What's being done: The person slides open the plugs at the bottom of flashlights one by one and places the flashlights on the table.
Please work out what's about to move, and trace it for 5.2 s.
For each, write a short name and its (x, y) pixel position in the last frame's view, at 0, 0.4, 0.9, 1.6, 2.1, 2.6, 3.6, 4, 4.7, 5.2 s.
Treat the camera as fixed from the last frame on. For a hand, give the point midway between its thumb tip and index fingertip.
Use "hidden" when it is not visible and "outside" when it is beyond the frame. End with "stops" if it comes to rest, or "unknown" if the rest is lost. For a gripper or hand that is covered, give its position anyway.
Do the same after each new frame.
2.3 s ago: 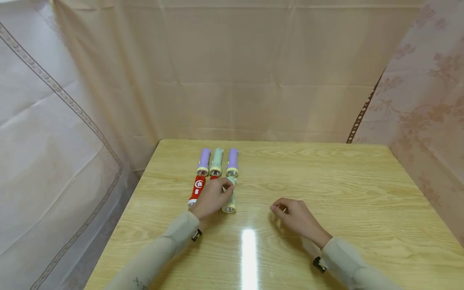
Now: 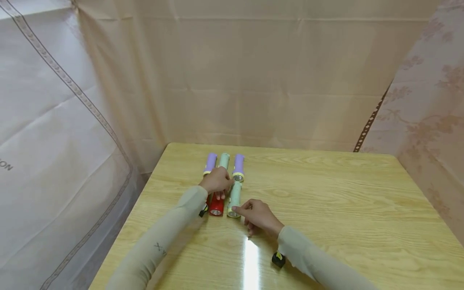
mint green flashlight: (235, 199) (235, 199) (235, 199) (240, 201) (249, 200) (257, 203) (257, 215) stops
left hand: (232, 187) (234, 187) (237, 187) (240, 188) (250, 185) (261, 190) (265, 207) (264, 209) stops
right hand: (238, 210) (236, 208) (236, 208) (237, 211) (247, 206) (257, 210) (258, 220) stops

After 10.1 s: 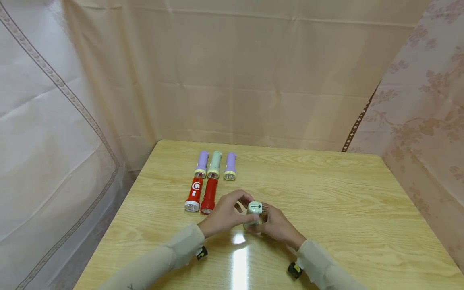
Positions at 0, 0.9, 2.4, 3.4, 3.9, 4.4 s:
mint green flashlight: (253, 216) (252, 212) (258, 207) (275, 199) (290, 196) (301, 193)
left hand: (257, 210) (255, 198) (260, 190) (275, 182) (289, 179) (301, 176)
right hand: (248, 217) (251, 222) (258, 217) (275, 208) (291, 205) (304, 201)

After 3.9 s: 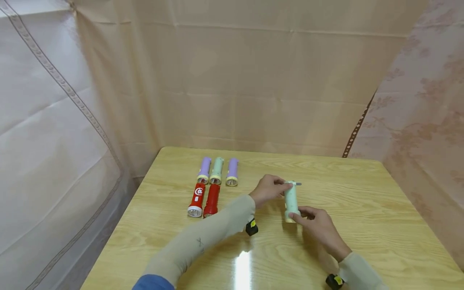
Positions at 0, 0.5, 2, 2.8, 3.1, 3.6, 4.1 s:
mint green flashlight: (291, 201) (303, 198) (327, 199) (333, 197) (333, 195) (331, 190) (330, 189)
left hand: (291, 184) (302, 181) (325, 184) (330, 184) (331, 182) (329, 179) (327, 179)
right hand: (292, 210) (305, 206) (330, 206) (336, 205) (337, 203) (334, 198) (334, 196)

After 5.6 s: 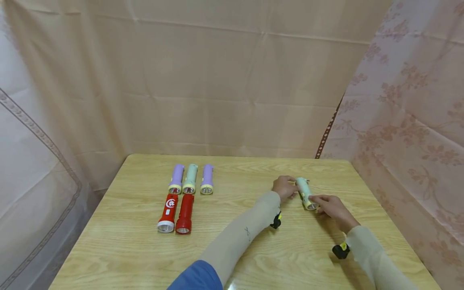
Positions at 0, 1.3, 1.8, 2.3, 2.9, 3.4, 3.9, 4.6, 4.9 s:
left hand: (298, 185) (277, 190) (268, 201) (259, 215) (250, 227) (242, 225) (221, 209) (191, 188) (186, 187)
right hand: (312, 197) (314, 183) (301, 188) (282, 204) (268, 220) (261, 224) (249, 224) (224, 228) (217, 230)

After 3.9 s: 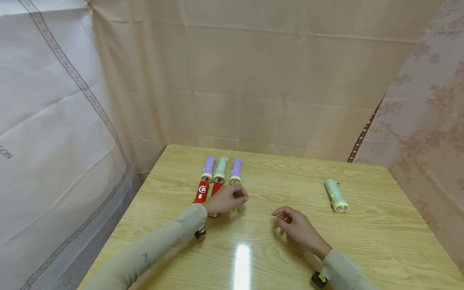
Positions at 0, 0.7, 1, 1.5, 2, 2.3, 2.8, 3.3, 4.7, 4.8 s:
plain red flashlight: (216, 190) (216, 190) (216, 190) (216, 190) (216, 190) (216, 190) (216, 201) (216, 201) stops
left hand: (248, 199) (222, 177) (217, 176) (212, 178) (215, 181) (217, 183) (220, 185) (220, 185) (226, 189) (227, 188)
right hand: (274, 216) (250, 216) (243, 217) (234, 215) (227, 213) (224, 212) (218, 210) stops

